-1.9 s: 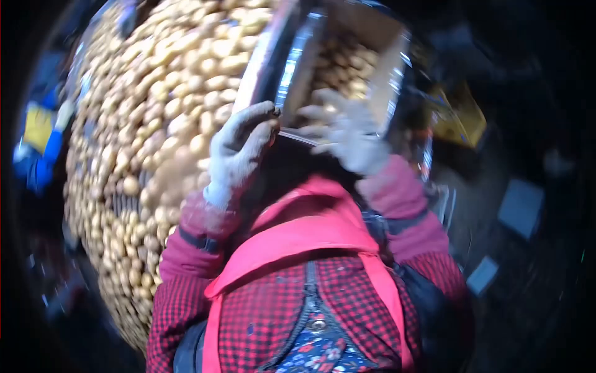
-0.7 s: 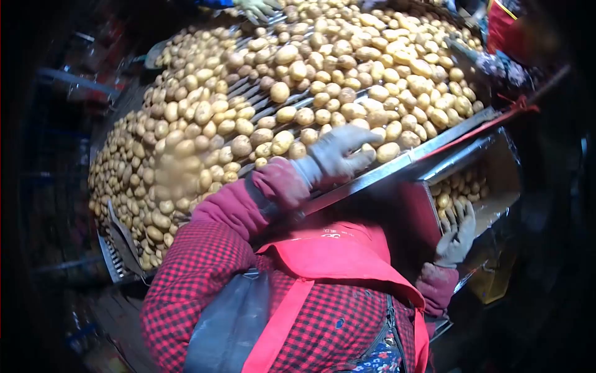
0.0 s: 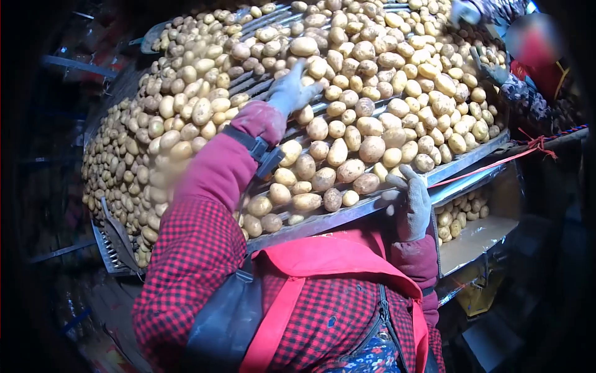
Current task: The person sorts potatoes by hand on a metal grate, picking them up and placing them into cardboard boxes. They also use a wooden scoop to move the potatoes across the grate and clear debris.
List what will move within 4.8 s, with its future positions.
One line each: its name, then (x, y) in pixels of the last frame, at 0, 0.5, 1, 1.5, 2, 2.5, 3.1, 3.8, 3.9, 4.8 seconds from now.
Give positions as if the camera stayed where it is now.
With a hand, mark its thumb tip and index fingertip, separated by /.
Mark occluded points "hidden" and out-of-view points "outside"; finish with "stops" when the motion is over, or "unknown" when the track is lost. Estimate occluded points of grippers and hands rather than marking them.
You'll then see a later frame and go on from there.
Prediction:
oblong yellow potato: hidden hidden hidden hidden hidden (449, 74) (459, 97) (434, 144) (433, 146) (477, 223)
oval yellow potato: hidden hidden hidden hidden hidden hidden hidden (312, 42) (312, 40) (482, 202)
left hand: (320, 87)/(303, 57) (384, 93)/(382, 51) (305, 189)/(325, 141) (343, 150)/(360, 108) (375, 108)/(385, 70) (379, 95)/(396, 62) (406, 40)/(424, 33) (316, 46)/(312, 27) (321, 47)/(316, 28) (413, 83)/(407, 61)
right hand: (416, 181)/(402, 168) (421, 174)/(403, 167) (398, 184)/(398, 166) (372, 179)/(385, 134) (401, 129)/(409, 94) (442, 76)/(447, 63) (471, 86)/(451, 85) (447, 125)/(425, 126) (446, 126)/(425, 128) (499, 203)/(480, 184)

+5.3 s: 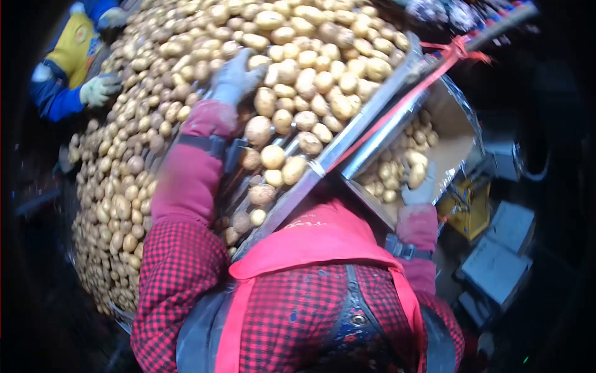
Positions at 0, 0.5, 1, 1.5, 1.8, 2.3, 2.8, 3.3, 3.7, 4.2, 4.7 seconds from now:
oblong yellow potato: (416, 175) (428, 169) hidden hidden hidden hidden hidden hidden hidden hidden hidden
pair of large potatoes: (256, 65) (249, 75) (371, 147) (417, 170) (424, 144) hidden hidden hidden hidden hidden hidden
large round potato: (259, 131) (259, 131) (259, 131) (259, 131) (259, 131) (252, 125) (322, 123) hidden hidden hidden hidden
oval yellow potato: hidden hidden hidden hidden hidden hidden hidden hidden (282, 22) (269, 57) (363, 184)
left hand: (265, 65)/(251, 53) (249, 58)/(249, 51) (384, 132)/(385, 123) (357, 182)/(365, 155) (279, 190)/(288, 170) (256, 138)/(250, 110) (328, 141)/(321, 103) (277, 91)/(280, 69) (289, 27)/(288, 15) (275, 58)/(267, 39) (360, 115)/(365, 97)
right hand: (429, 160)/(413, 154) (445, 176)/(426, 161) (431, 179)/(408, 162) (437, 177)/(422, 168) (438, 173)/(425, 157) (429, 160)/(414, 140) (375, 191)/(353, 186) (367, 184)/(348, 176) (369, 178)/(348, 170) (370, 166)/(343, 153) (379, 168)/(358, 157)

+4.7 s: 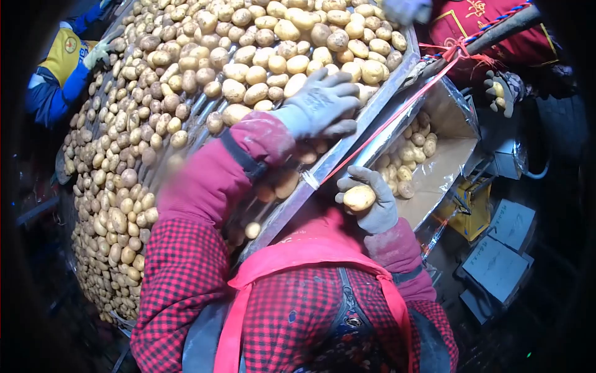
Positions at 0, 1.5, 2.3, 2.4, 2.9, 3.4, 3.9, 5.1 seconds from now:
oval yellow potato: (359, 198) (361, 211) (413, 171) (401, 165) hidden hidden hidden hidden
oval yellow potato: hidden (339, 107) (412, 152) (404, 150) hidden hidden hidden hidden
left hand: (355, 125)/(360, 105) (351, 123)/(349, 93) (179, 199)/(151, 171) (180, 194)/(156, 163) (218, 123)/(197, 93) (196, 260)/(167, 232) (213, 230)/(199, 201) (234, 260)/(221, 220)
right hand: (375, 181)/(353, 169) (380, 187)/(356, 165) (416, 165)/(413, 152) (407, 168)/(412, 149) (407, 175)/(405, 157) (384, 166)/(376, 147) (369, 188)/(359, 168) (301, 221)/(274, 217)

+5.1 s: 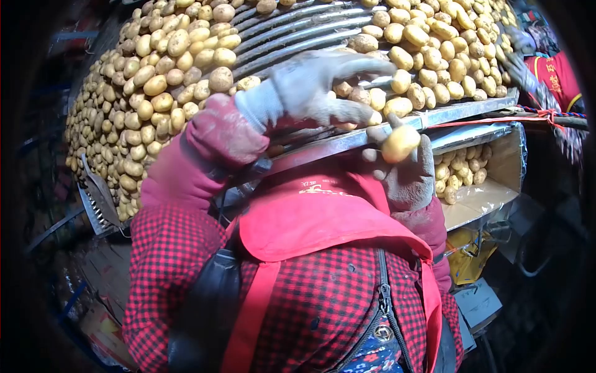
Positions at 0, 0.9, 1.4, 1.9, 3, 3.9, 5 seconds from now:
smooth yellow potato: (400, 144) (403, 175) (429, 186) (475, 183) hidden hidden hidden
small yellow potato: hidden (362, 104) (430, 159) (482, 177) hidden hidden hidden
left hand: (366, 118)/(392, 69) (345, 102)/(370, 84) (426, 169)/(434, 147) (302, 113)/(308, 58) (369, 89)/(382, 44) (458, 17)/outside outside
right hand: (424, 136)/(391, 121) (425, 156)/(402, 147) (458, 167)/(437, 130) (479, 188)/(476, 178) (494, 128)/(487, 117) (516, 117)/(508, 106) (466, 67)/(463, 57)

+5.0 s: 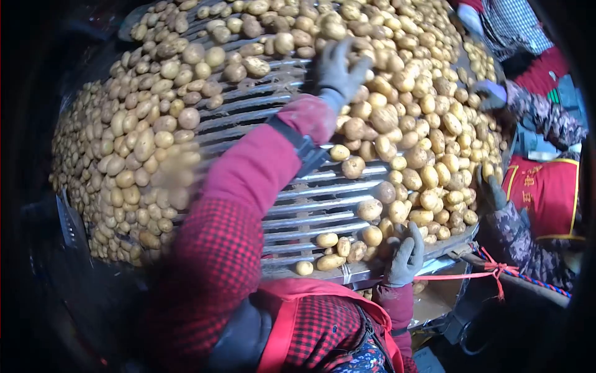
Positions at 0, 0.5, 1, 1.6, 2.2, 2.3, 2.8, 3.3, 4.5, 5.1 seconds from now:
brownish potato: hidden hidden hidden hidden (379, 31) (377, 29) (394, 58) (408, 288) hidden hidden
left hand: (366, 63)/(349, 41) (358, 160)/(366, 126) (332, 224)/(352, 198) (97, 151)/(88, 144) (98, 154)/(92, 150) (97, 155)/(91, 151) (95, 153)/(90, 149) (98, 150)/(96, 148) (111, 136)/(106, 129) (95, 153)/(88, 150)
right hand: (410, 239)/(413, 223) (413, 240)/(414, 224) (413, 241)/(414, 224) (436, 105)/(430, 90) (369, 34)/(370, 27) (368, 31)/(370, 25) (406, 61)/(395, 55) (427, 298)/(425, 268) (351, 367)/(359, 368) (295, 270)/(299, 254)

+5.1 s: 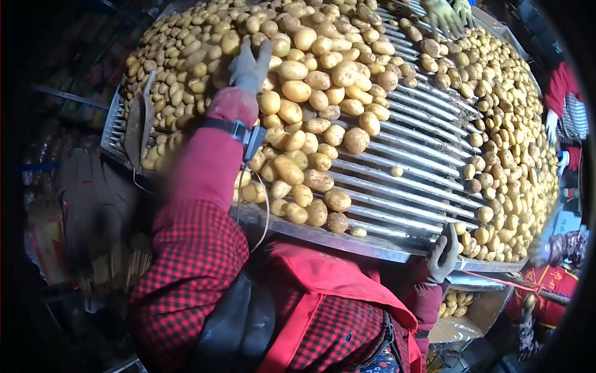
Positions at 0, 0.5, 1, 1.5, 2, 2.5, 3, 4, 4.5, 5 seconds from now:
left hand: (271, 43)/(244, 40) (329, 49)/(304, 48) (417, 113)/(409, 82) (175, 131)/(168, 134) (206, 113)/(198, 114) (281, 93)/(268, 85) (329, 87)/(312, 78) (328, 86)/(314, 77) (238, 148)/(240, 129) (207, 176)/(211, 167)
right hand: (445, 238)/(451, 226) (443, 236)/(451, 224) (443, 233)/(450, 222) (441, 232)/(449, 223) (438, 232)/(446, 221) (447, 211)/(444, 196) (415, 359)/(423, 271) (413, 234)/(395, 214) (371, 229)/(369, 212) (376, 220)/(377, 206)

